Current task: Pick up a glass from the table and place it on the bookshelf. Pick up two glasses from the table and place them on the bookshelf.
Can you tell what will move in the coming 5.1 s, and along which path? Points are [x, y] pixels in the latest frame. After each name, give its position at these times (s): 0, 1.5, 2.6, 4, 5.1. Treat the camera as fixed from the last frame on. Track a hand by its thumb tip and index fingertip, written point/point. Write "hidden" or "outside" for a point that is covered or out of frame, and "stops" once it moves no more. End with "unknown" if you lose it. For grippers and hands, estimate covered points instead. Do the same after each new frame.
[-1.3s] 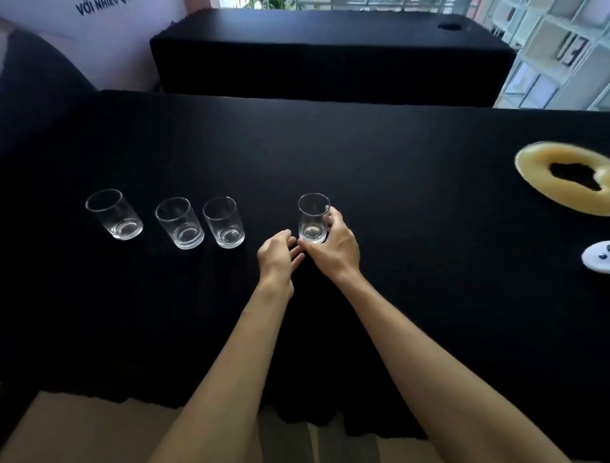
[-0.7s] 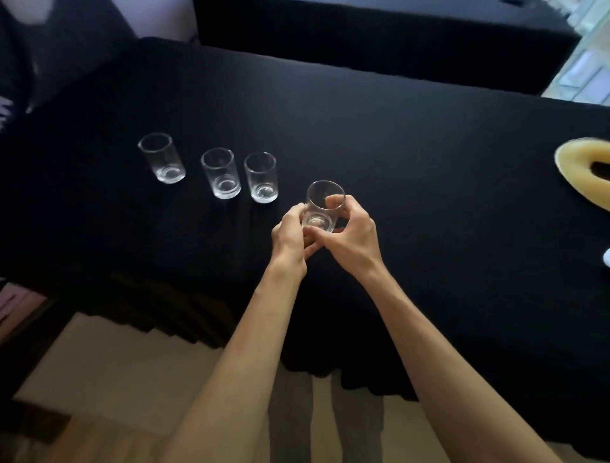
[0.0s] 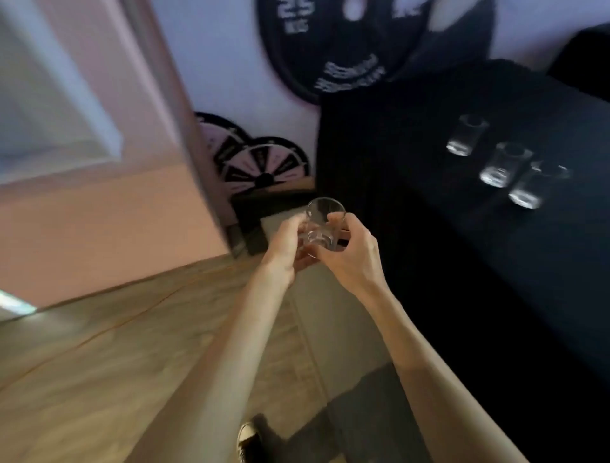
clear drinking glass: [323, 223] outside outside outside hidden
left hand: [300, 217]/[310, 227] outside outside outside [103, 262]/[121, 248]
right hand: [299, 246]/[315, 220] outside outside outside [110, 268]/[136, 271]

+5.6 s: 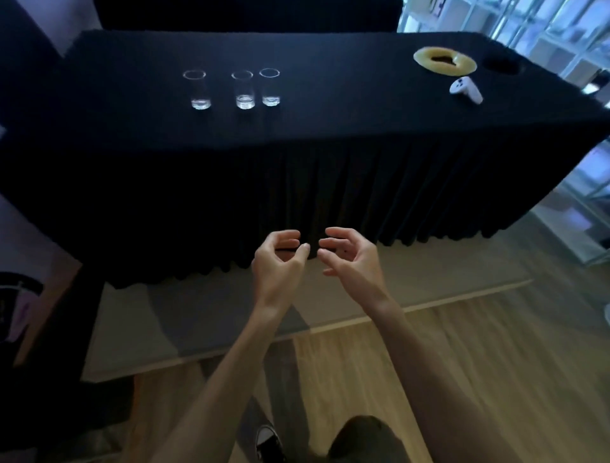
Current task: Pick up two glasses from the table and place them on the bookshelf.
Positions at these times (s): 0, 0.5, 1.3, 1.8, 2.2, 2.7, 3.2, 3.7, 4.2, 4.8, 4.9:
clear drinking glass: [271, 87] [271, 87] [271, 87] [272, 82] [273, 92] [247, 143] [174, 376] hidden hidden hidden hidden
left hand: [306, 241]/[299, 231] [311, 154]/[306, 146] [268, 99]/[263, 100] [262, 90]/[267, 92] [260, 96]/[271, 100] [234, 150]/[240, 156] [169, 426]/[176, 405] unknown
right hand: [321, 249]/[324, 232] [322, 152]/[321, 146] [276, 100]/[287, 88] [266, 92]/[275, 85] [266, 104]/[274, 94] [251, 156]/[246, 138] [197, 423]/[159, 393] unknown

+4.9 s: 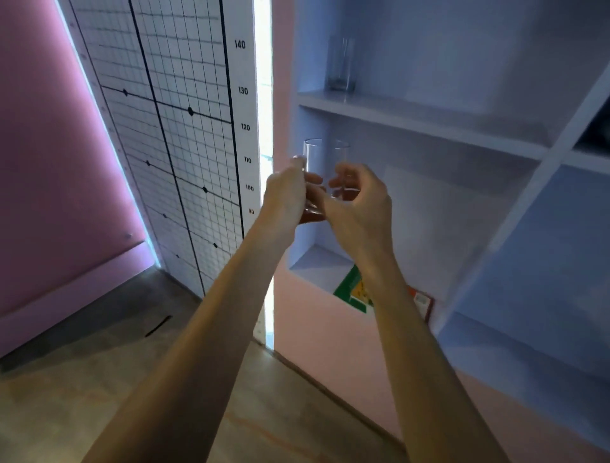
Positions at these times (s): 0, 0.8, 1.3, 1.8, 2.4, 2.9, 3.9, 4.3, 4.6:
clear drinking glass: [326, 176] [376, 64] [375, 69] [370, 75] stops
left hand: [300, 164]/[322, 185] [328, 41]/[339, 67] [335, 49]/[339, 65] [336, 61]/[337, 75] [503, 355]/[485, 334] unknown
right hand: [310, 183]/[335, 166] [357, 69]/[384, 65] [354, 74]/[382, 78] [351, 59]/[383, 71] [508, 383]/[530, 386] unknown

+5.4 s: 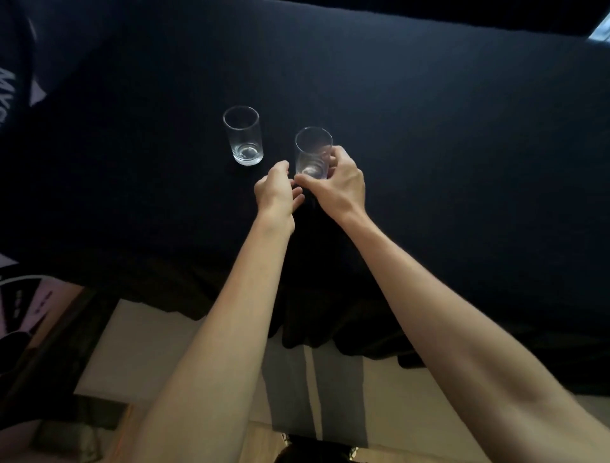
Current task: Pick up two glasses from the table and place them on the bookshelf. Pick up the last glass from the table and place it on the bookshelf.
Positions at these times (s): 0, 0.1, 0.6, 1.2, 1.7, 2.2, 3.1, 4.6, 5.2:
clear drinking glass: [313, 155] [308, 169] [237, 307] hidden hidden hidden hidden hidden hidden
left hand: [287, 166]/[294, 175] [285, 173]/[297, 180] [210, 314]/[234, 303] unknown
right hand: [297, 176]/[321, 157] [289, 194]/[313, 176] [229, 347]/[243, 298] unknown

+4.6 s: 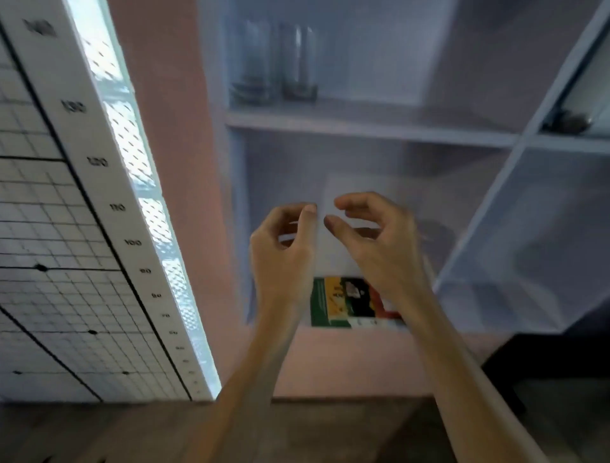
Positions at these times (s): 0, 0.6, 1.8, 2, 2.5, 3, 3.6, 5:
left hand: [307, 208]/[315, 209] [595, 434]/[573, 409] outside outside outside outside outside outside
right hand: [324, 215]/[332, 202] [603, 455]/outside outside outside outside outside outside outside

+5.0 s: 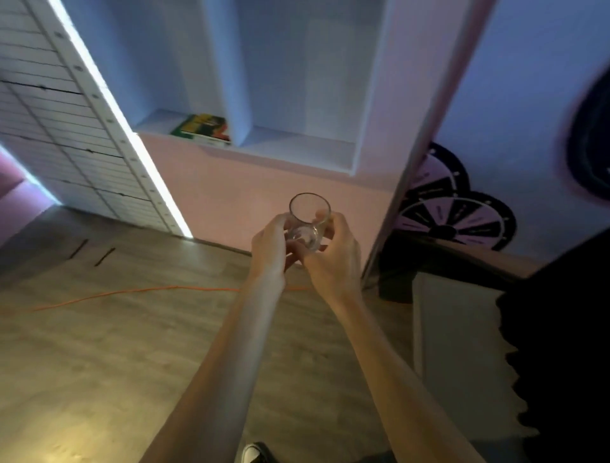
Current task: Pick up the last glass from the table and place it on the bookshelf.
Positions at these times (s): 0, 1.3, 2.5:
clear drinking glass: [307, 222] outside outside
left hand: [293, 224]/[300, 227] outside outside
right hand: [288, 237]/[315, 213] outside outside

